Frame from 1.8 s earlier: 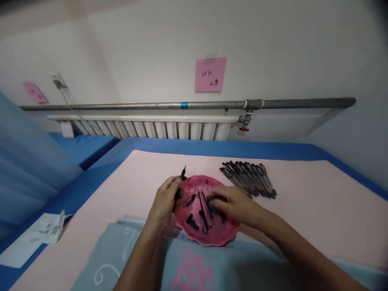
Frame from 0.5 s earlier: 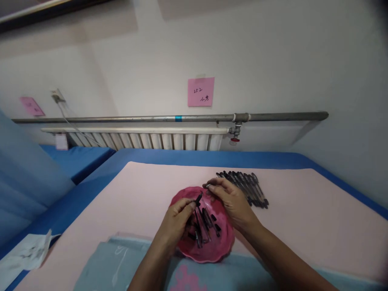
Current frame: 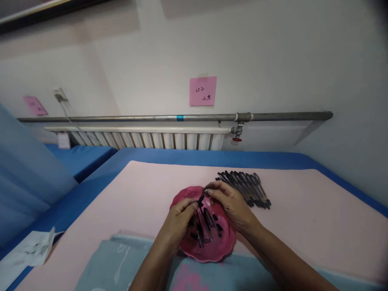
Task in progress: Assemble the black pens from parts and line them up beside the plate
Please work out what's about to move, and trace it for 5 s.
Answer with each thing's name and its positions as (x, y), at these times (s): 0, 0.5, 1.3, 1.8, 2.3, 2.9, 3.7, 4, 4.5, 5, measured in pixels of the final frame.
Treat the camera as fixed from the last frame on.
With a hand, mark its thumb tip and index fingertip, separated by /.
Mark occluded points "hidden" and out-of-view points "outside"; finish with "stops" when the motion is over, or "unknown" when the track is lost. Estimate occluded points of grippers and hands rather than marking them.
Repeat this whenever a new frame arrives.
black pen: (198, 205) (195, 214) (198, 207) (199, 204) (199, 204) (199, 205) (175, 191) (178, 192) stops
silver pen tip cone: (206, 191) (206, 193) (206, 195) (205, 193) (204, 193) (205, 194) (178, 181) (182, 182) stops
left hand: (199, 201)/(200, 208) (199, 202)/(195, 213) (201, 203)/(203, 207) (201, 200)/(202, 208) (201, 201)/(201, 209) (199, 202)/(202, 208) (177, 192)/(177, 198) (180, 195)/(180, 201) stops
right hand: (208, 190)/(207, 188) (208, 192)/(208, 184) (205, 193)/(205, 184) (205, 193)/(204, 193) (204, 194)/(203, 193) (205, 195)/(204, 195) (210, 212)/(205, 216) (211, 219)/(203, 221) (212, 217)/(200, 215) (207, 218)/(203, 217)

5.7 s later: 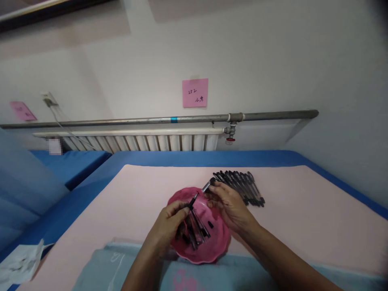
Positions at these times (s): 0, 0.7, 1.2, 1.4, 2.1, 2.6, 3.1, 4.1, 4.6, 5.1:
black pen: (189, 207) (189, 208) (219, 183) (218, 192) (224, 198) stops
pen cap: (209, 185) (193, 193) (212, 167) (211, 185) hidden hidden hidden hidden hidden hidden
clear pen barrel: hidden hidden hidden (191, 225) (189, 227) (174, 203) (181, 205) (192, 209) stops
black ink refill: hidden hidden hidden (196, 221) (196, 221) (196, 221) (201, 209) (214, 182) (214, 183) (209, 187)
left hand: (191, 206)/(190, 212) (188, 199)/(197, 206) (182, 197)/(186, 196) (178, 197)/(179, 195) (185, 206)/(188, 209) (179, 198)/(179, 206) (183, 202)/(187, 205) (195, 215)/(201, 207) stops
right hand: (209, 185)/(211, 186) (193, 211)/(192, 203) (218, 186)/(213, 183) (225, 194)/(221, 197) (203, 219)/(197, 219) (197, 217)/(195, 222) unknown

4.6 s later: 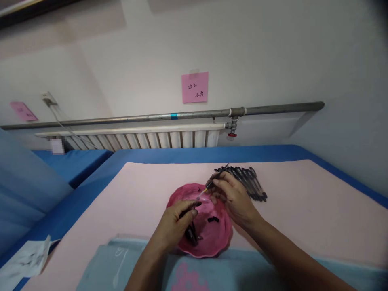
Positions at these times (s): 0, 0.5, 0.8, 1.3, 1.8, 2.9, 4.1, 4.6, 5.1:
clear pen barrel: (194, 205) (196, 207) (186, 198) (174, 198) (166, 194) (180, 197) stops
black ink refill: (215, 179) (210, 183) (189, 185) (170, 188) (161, 189) (171, 191) (169, 194) stops
left hand: (195, 210)/(202, 202) (197, 210)/(203, 204) (190, 199)/(194, 198) (180, 190)/(178, 194) (166, 184)/(165, 185) (184, 194)/(181, 192) (181, 192)/(179, 195) stops
right hand: (213, 179)/(214, 180) (206, 187)/(207, 189) (207, 197)/(204, 200) (202, 212)/(201, 219) (199, 214)/(193, 218) (198, 210)/(196, 214) (197, 206)/(191, 207) (196, 204)/(194, 205) (195, 208)/(191, 206)

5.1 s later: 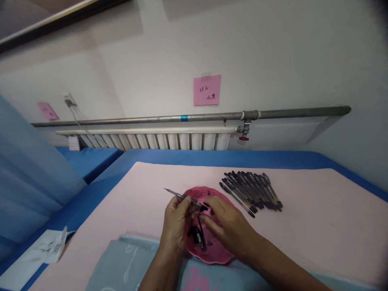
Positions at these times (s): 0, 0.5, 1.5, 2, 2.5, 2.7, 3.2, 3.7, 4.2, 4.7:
clear pen barrel: (190, 200) (190, 201) (179, 195) (205, 206) (205, 209) stops
black ink refill: (179, 195) (178, 194) (178, 186) hidden hidden hidden hidden hidden hidden hidden
silver pen tip cone: (210, 243) (210, 243) (216, 209) (219, 192) (217, 199) (217, 200) (217, 198) (213, 195) stops
left hand: (193, 195)/(190, 199) (193, 196)/(190, 199) (184, 193)/(186, 194) (205, 206)/(207, 215) (205, 209)/(208, 218) (206, 209)/(207, 218) (208, 208)/(210, 219) (206, 205)/(207, 214) (207, 205)/(209, 214) (207, 204)/(211, 213)
right hand: (206, 212)/(202, 210) (207, 212)/(203, 215) (213, 239)/(210, 246) (222, 192)/(217, 188) (218, 201)/(213, 194) (217, 199)/(215, 188) (217, 198)/(215, 188) (213, 197)/(209, 194) stops

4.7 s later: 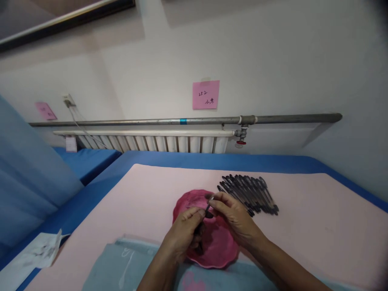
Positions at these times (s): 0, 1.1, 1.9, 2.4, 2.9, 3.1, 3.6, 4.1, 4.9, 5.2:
clear pen barrel: (206, 212) (198, 204) (177, 196) (179, 197) (189, 199) (200, 207) (201, 207) (206, 209) stops
silver pen tip cone: (212, 198) (203, 193) (173, 181) (176, 182) (190, 184) (204, 192) (207, 194) (212, 196) stops
black rubber pen grip: hidden hidden (187, 234) (188, 235) (203, 203) (214, 189) hidden hidden hidden hidden
left hand: (204, 207)/(208, 216) (199, 205)/(201, 213) (182, 196)/(181, 200) (184, 197)/(183, 201) (193, 203)/(192, 207) (204, 213)/(203, 215) (204, 213)/(203, 216) (208, 209)/(209, 219) stops
right hand: (210, 200)/(209, 198) (211, 197)/(207, 195) (201, 242)/(194, 240) (197, 239)/(194, 238) (205, 208)/(200, 202) (216, 188)/(214, 183) (208, 198)/(206, 198) stops

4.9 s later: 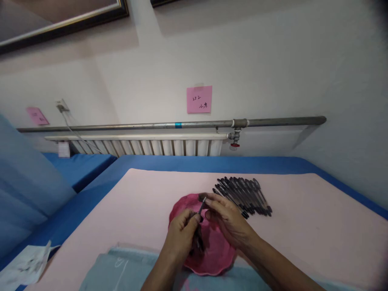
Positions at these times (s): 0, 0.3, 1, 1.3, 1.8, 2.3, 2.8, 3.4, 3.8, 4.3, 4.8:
clear pen barrel: (200, 211) (200, 211) (195, 215) (182, 206) (187, 210) (196, 213) (196, 214) (191, 213) (185, 210) (195, 215) (197, 216)
silver pen tip cone: (205, 199) (205, 198) (212, 192) (210, 202) (208, 219) (205, 236) (205, 236) (207, 219) (208, 209) (209, 196) (205, 202)
black rubber pen grip: hidden hidden hidden (205, 216) (206, 206) (207, 195) (200, 204) (194, 204) (189, 202) (199, 208) (201, 209)
left hand: (201, 212)/(203, 220) (200, 212)/(202, 221) (197, 211)/(196, 223) (184, 204)/(182, 214) (190, 207)/(187, 219) (198, 214)/(193, 223) (199, 212)/(197, 220) (195, 209)/(195, 203) (188, 204)/(187, 212) (198, 210)/(197, 217) (199, 212)/(198, 218)
right hand: (204, 200)/(202, 198) (204, 201)/(202, 199) (210, 195)/(210, 195) (208, 225)/(202, 222) (201, 222)/(198, 229) (208, 194)/(207, 189) (201, 200)/(202, 193) (199, 208)/(196, 200) (206, 238)/(200, 243) (212, 194)/(211, 191) (207, 200)/(207, 198)

